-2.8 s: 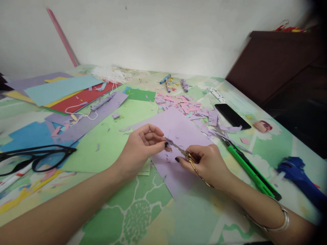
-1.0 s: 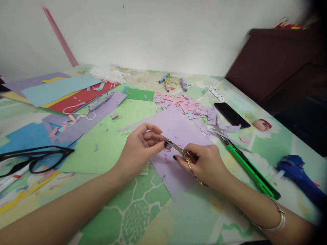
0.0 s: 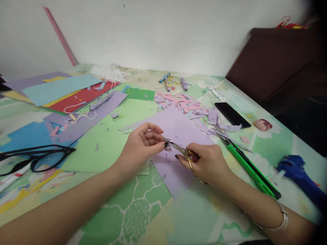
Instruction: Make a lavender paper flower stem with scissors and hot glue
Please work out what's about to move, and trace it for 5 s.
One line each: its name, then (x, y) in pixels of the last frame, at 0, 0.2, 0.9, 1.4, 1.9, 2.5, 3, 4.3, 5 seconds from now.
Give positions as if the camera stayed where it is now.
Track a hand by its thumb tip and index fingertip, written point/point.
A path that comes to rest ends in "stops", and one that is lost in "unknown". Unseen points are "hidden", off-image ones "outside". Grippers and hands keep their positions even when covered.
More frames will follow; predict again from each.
gold-handled scissors: (186, 152) (186, 152) (186, 153) (187, 153) (187, 152) (187, 153) (193, 144) (192, 137) (192, 137)
small lavender paper cutout: (168, 142) (168, 142) (168, 143) (168, 144) (167, 144) (167, 143) (166, 142) (173, 154) (174, 154)
left hand: (166, 143)/(162, 134) (166, 143)/(163, 134) (168, 145)/(164, 135) (166, 146)/(163, 134) (166, 146)/(163, 133) (165, 145)/(162, 132) (164, 141)/(160, 131) (177, 152)/(172, 144) (180, 154)/(174, 146)
right hand: (181, 155)/(191, 161) (180, 155)/(192, 161) (181, 155)/(192, 160) (181, 155)/(193, 160) (182, 155)/(193, 159) (183, 155)/(192, 159) (189, 148)/(197, 153) (177, 154)/(177, 161) (181, 154)/(175, 156)

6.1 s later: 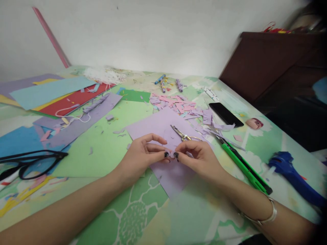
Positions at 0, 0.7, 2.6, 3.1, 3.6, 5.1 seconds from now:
small lavender paper cutout: (171, 154) (163, 146) (127, 145) (127, 145) (127, 145) (128, 140)
left hand: (169, 153)/(166, 144) (162, 146)/(158, 140) unknown

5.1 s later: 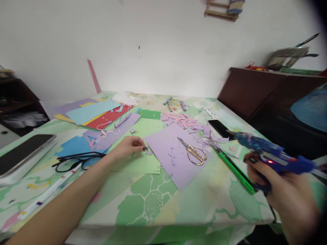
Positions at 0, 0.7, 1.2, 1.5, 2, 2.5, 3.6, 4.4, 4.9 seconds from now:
blue hot glue gun: hidden (192, 155) (192, 157) (191, 157) (190, 156) (190, 155) (189, 154) (189, 153) (200, 147)
small lavender paper cutout: (145, 149) (157, 160) (157, 163) (157, 163) (157, 164) (157, 165) (156, 164) (156, 165) (153, 153)
left hand: (147, 148)/(144, 149) (152, 156)/(160, 158) (151, 160)/(163, 159) (152, 160)/(164, 159) (152, 159)/(162, 161) (150, 159)/(158, 164) (151, 158)/(158, 160) (152, 158)/(159, 161) (150, 149)/(152, 150)

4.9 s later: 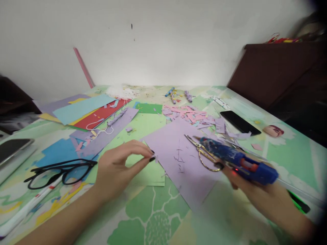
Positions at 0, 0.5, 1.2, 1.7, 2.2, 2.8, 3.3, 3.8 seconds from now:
blue hot glue gun: (240, 162) (273, 169) (299, 174) stops
small lavender paper cutout: (155, 157) (147, 153) (145, 150) (142, 152) (141, 153) (153, 156) (154, 163) (154, 163)
small lavender paper cutout: hidden (149, 158) (149, 158) (149, 155) (146, 152) (157, 158) (156, 164) (156, 165)
left hand: (148, 156)/(151, 158) (147, 154)/(145, 154) (146, 152)/(144, 151) (141, 151)/(141, 150) (142, 152)/(141, 151) (153, 170)/(151, 170) (152, 163)/(153, 163) (152, 163)/(151, 163)

